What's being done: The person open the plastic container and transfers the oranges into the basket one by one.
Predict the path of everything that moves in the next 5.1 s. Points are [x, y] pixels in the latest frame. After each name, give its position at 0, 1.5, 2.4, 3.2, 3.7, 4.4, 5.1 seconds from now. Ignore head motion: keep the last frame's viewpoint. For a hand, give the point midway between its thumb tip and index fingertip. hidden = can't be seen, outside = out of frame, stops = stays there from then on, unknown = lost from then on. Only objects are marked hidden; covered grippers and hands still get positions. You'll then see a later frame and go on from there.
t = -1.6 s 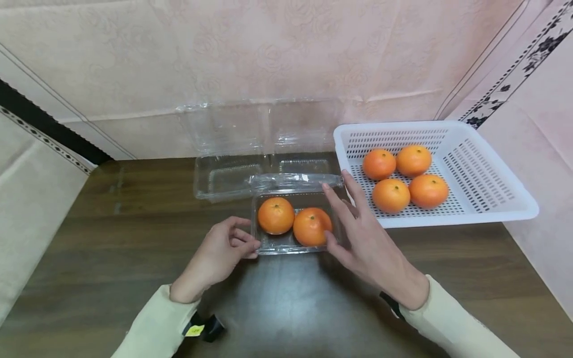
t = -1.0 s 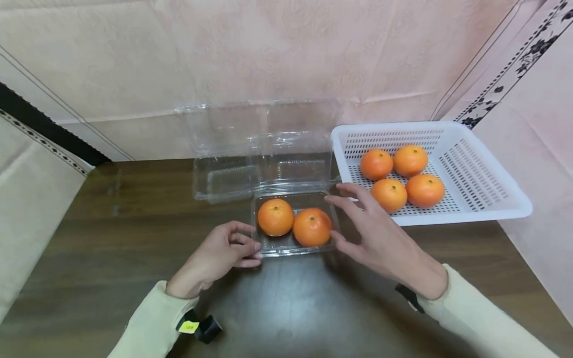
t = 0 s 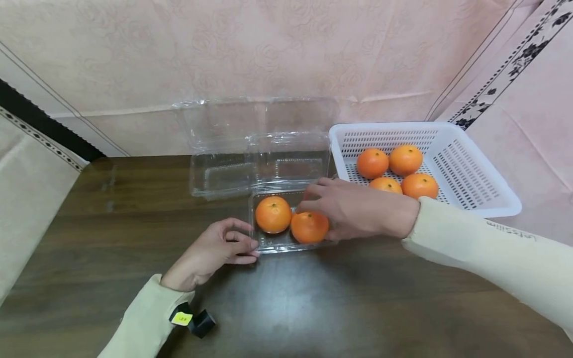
orange: [310, 226] [309, 227] [312, 221] [320, 211] [330, 203] [344, 191] [360, 176]
left hand: [251, 237] [253, 241] [255, 247] stops
right hand: [308, 226] [305, 233] [309, 224] [316, 214] [325, 208] [342, 197] [357, 181]

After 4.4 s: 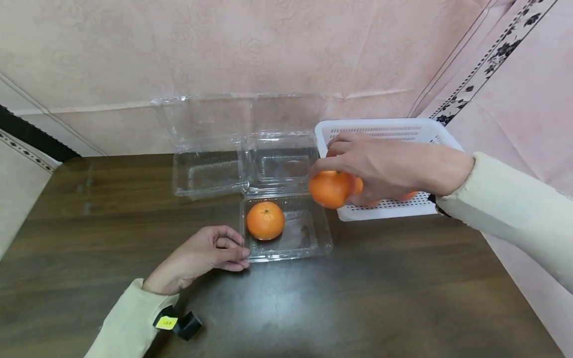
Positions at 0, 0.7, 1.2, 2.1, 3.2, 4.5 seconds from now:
orange: [331, 187] [347, 172] [356, 171] [354, 179] [355, 188] [357, 191]
right hand: [330, 193] [344, 177] [352, 173] [348, 182] [351, 191] [352, 187]

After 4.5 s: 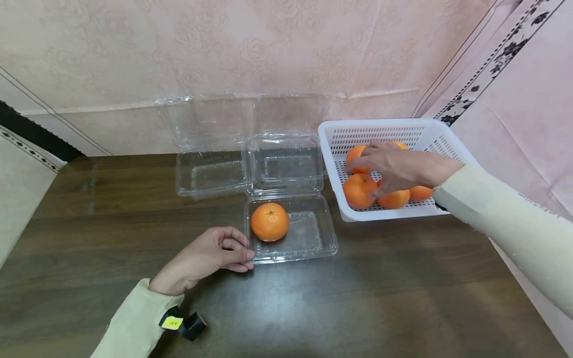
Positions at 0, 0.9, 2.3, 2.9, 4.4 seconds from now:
right hand: [355, 187] [354, 183] [338, 185] [329, 190] [306, 210]

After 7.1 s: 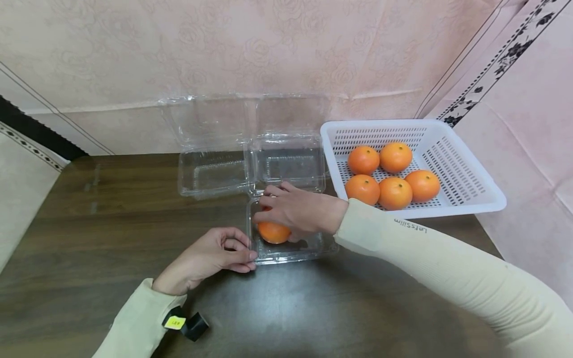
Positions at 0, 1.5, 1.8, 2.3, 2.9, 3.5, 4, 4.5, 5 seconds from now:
orange: [274, 225] [290, 212] [294, 207] [303, 197] [312, 186] [320, 174] [330, 163] [337, 155] [345, 149]
right hand: [272, 233] [284, 221] [288, 215] [297, 204] [305, 192] [315, 178] [325, 171] [332, 161] [340, 153]

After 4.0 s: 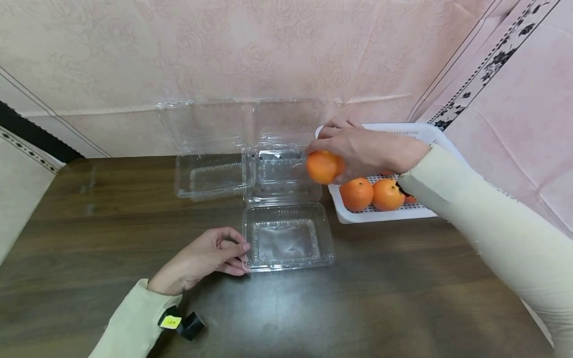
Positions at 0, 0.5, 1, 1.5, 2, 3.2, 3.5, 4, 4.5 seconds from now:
orange: [325, 165] [331, 157] [339, 151] [344, 151] [343, 150] [343, 159] [343, 164] stops
right hand: [321, 172] [327, 163] [334, 156] [338, 154] [338, 153] [337, 163] stops

